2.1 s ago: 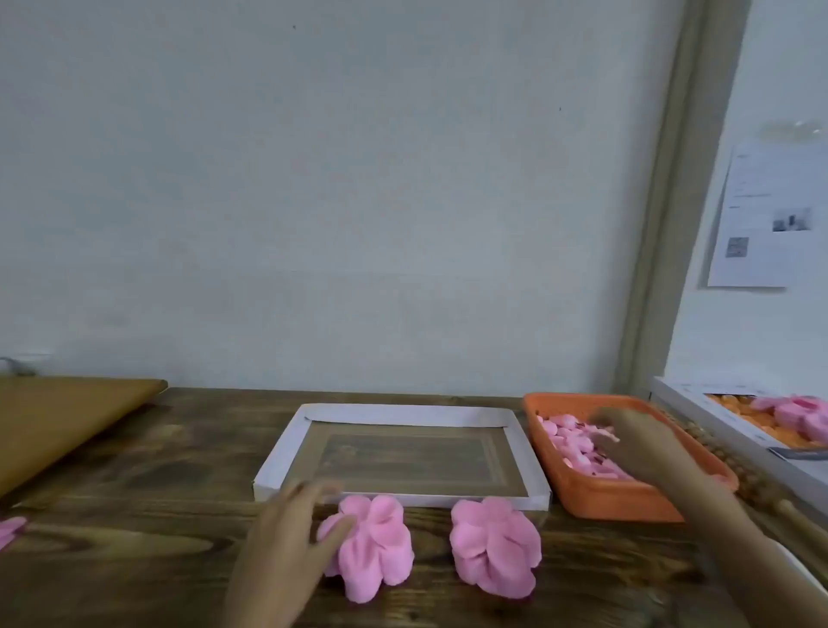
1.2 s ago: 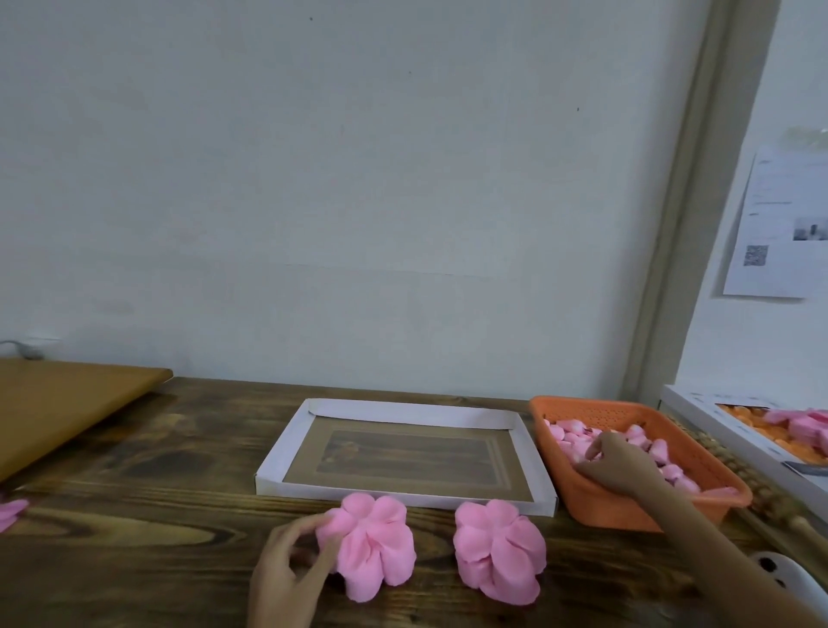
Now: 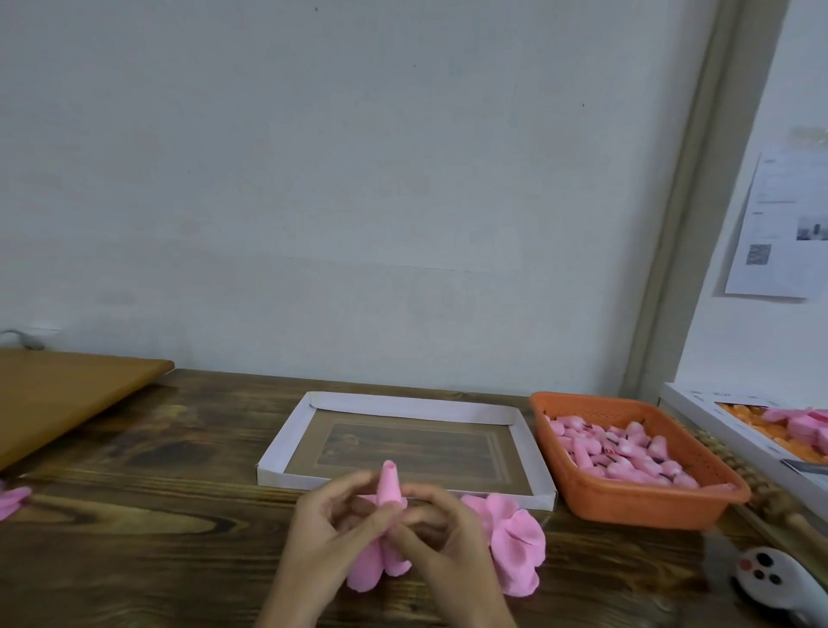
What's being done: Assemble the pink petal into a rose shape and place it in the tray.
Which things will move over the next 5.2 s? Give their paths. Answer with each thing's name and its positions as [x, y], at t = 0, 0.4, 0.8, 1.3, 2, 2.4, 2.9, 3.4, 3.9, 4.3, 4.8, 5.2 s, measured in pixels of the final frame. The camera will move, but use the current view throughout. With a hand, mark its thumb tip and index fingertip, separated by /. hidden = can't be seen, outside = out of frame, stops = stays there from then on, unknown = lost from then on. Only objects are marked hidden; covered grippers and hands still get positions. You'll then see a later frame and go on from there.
pink foam rose bud: [389, 486] [398, 491] [439, 466] [442, 471] [419, 467] [423, 469] [426, 468] [422, 470] [417, 487] [419, 485] [423, 475] [433, 473]
pink five-lobed petal layer: [376, 533] [376, 533] [376, 533] [366, 516] [383, 508] [386, 504] [385, 506] [391, 501] [402, 507] [405, 506] [400, 510] [403, 503]
left hand: [408, 512]/[399, 477] [408, 508]/[404, 476] [344, 509]/[319, 490] [339, 504]/[339, 506] [370, 485]/[362, 478] [365, 477]/[357, 467] [363, 482]/[359, 475] [352, 481]/[369, 472] [390, 469]/[409, 465] [414, 506]/[409, 465] [422, 510]/[413, 470] [420, 520]/[405, 462]
right hand: [387, 526]/[390, 499] [394, 512]/[388, 493] [428, 470]/[425, 466] [430, 476]/[427, 473] [410, 473]/[402, 470] [416, 474]/[407, 469] [418, 474]/[412, 472] [412, 477]/[407, 475] [404, 498]/[403, 477] [406, 494]/[411, 479] [410, 493]/[416, 466] [422, 494]/[427, 469]

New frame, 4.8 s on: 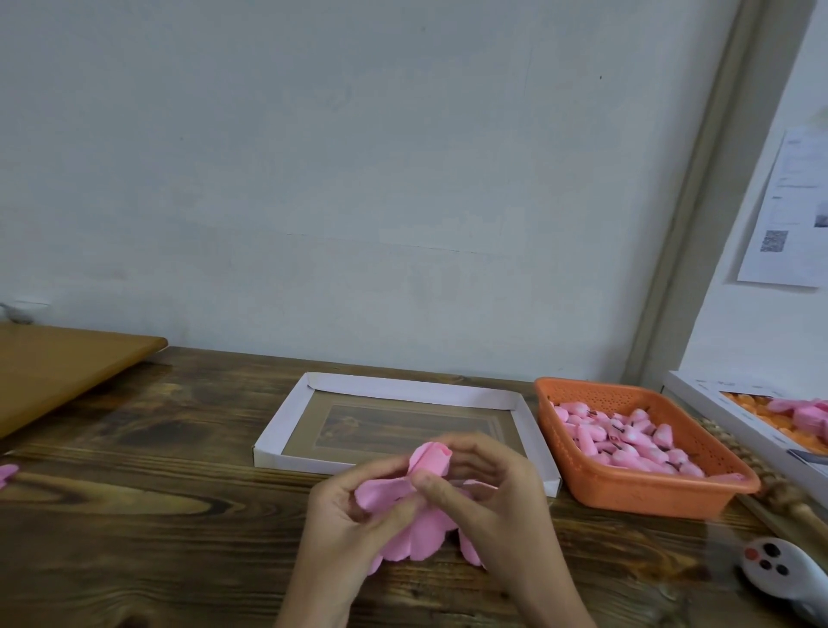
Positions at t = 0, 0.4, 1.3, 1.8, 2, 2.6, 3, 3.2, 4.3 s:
pink foam rose bud: [431, 461] [442, 459] [430, 480] [434, 469] [433, 469] [428, 478] [417, 480] [418, 477] [413, 460]
pink five-lobed petal layer: [413, 500] [416, 493] [413, 503] [411, 506] [412, 509] [393, 502] [407, 502] [407, 500] [408, 483]
left hand: [431, 497]/[420, 455] [428, 508]/[411, 447] [410, 470]/[413, 459] [421, 474]/[418, 467] [412, 482]/[416, 472] [406, 516]/[368, 487] [397, 494]/[400, 494] [387, 471]/[401, 482] [397, 484]/[399, 458]
right hand: [417, 479]/[424, 451] [430, 481]/[435, 455] [414, 495]/[418, 467] [413, 494]/[416, 437] [414, 489]/[418, 452] [413, 496]/[416, 469] [400, 498]/[402, 473] [401, 494]/[403, 466] [390, 491]/[422, 445]

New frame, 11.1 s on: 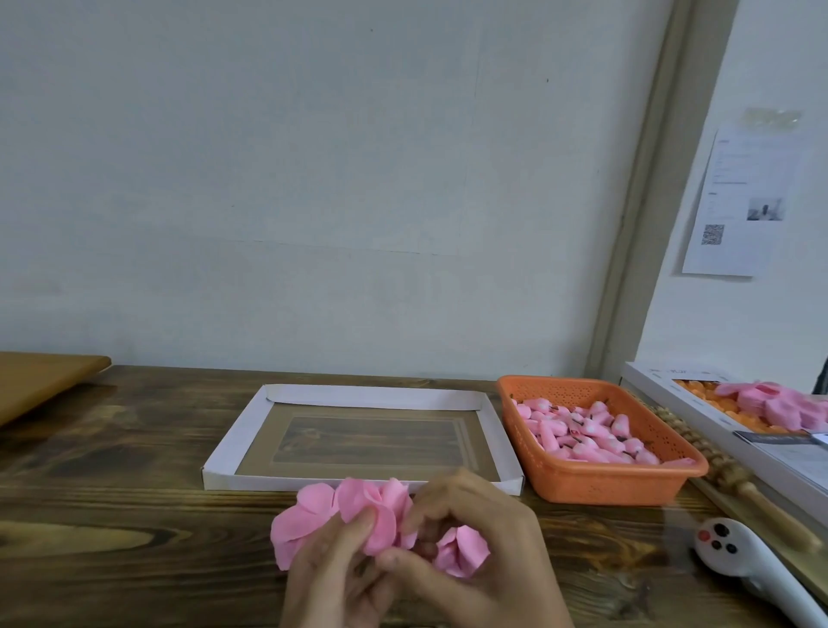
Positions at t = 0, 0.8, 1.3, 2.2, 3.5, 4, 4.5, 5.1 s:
pink foam rose bud: [392, 505] [396, 515] [395, 515] [416, 542] [432, 551] stops
pink five-lobed petal layer: [375, 513] [375, 527] [375, 528] [400, 551] [419, 560] [426, 561] stops
left hand: [381, 505]/[395, 520] [393, 534]/[407, 530] [408, 521]/[412, 518] [450, 562]/[410, 546] unknown
right hand: [392, 550]/[402, 562] [394, 560]/[404, 545] [393, 565]/[408, 522] [406, 570]/[411, 531] [419, 583]/[424, 526] [434, 578]/[436, 519] [430, 579]/[434, 514] [428, 584]/[436, 540]

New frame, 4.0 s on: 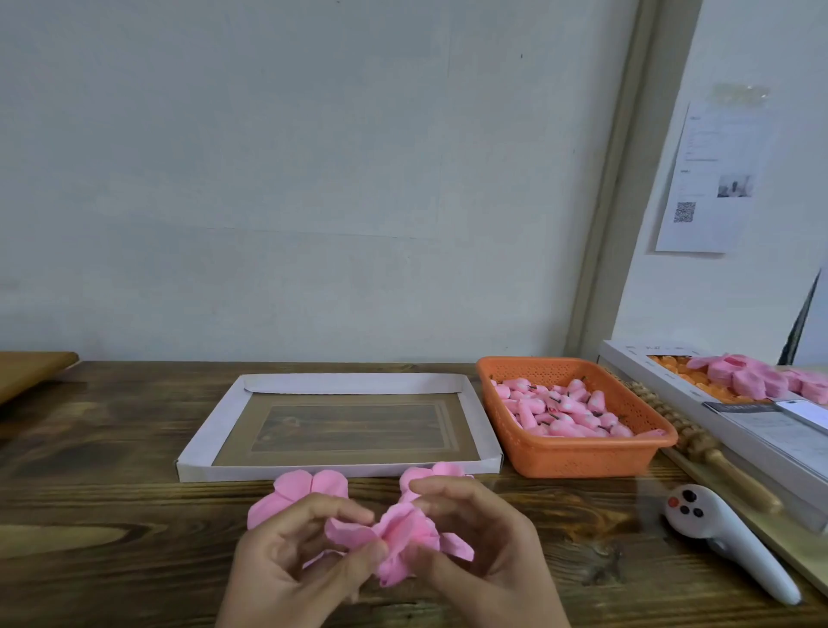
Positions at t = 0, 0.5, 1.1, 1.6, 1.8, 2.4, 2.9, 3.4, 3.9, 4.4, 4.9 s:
pink foam rose bud: [406, 528] [408, 530] [405, 533] [400, 530] [398, 533] [405, 544] [415, 543] [421, 542] [422, 543] [421, 560] [417, 564]
pink five-lobed petal layer: [397, 540] [395, 543] [395, 546] [395, 549] [393, 550] [392, 559] [404, 557] [409, 553] [410, 556] [407, 570] [405, 574]
left hand: [388, 573]/[376, 547] [375, 560]/[363, 522] [377, 561]/[370, 542] [386, 561]/[376, 545] [390, 560]/[381, 534] [381, 585]/[384, 532] [402, 568]/[381, 541] [415, 573]/[371, 566] [422, 585]/[397, 526] [384, 568]/[389, 536] [424, 535]/[386, 545]
right hand: [406, 555]/[408, 499] [401, 557]/[405, 493] [397, 561]/[405, 518] [396, 557]/[403, 551] [396, 556]/[402, 557] [409, 578]/[406, 520] [420, 576]/[415, 519] [411, 581]/[409, 517] [423, 581]/[410, 525] [424, 586]/[405, 527] [416, 582]/[401, 517]

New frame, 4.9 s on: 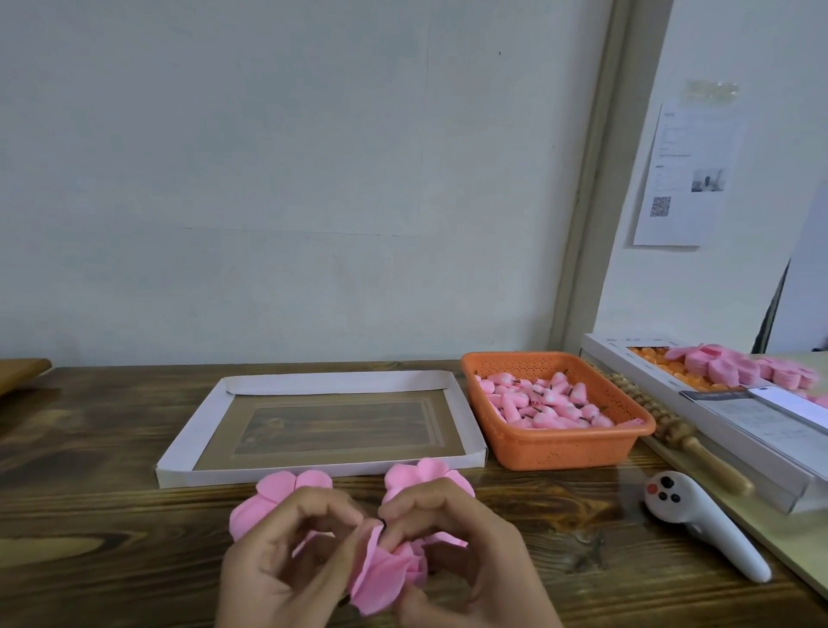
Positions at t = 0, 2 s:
pink five-lobed petal layer: [386, 570] [401, 555]
left hand: [404, 530]/[366, 542] [394, 594]/[393, 556]
right hand: [396, 577]/[381, 513] [385, 546]/[400, 540]

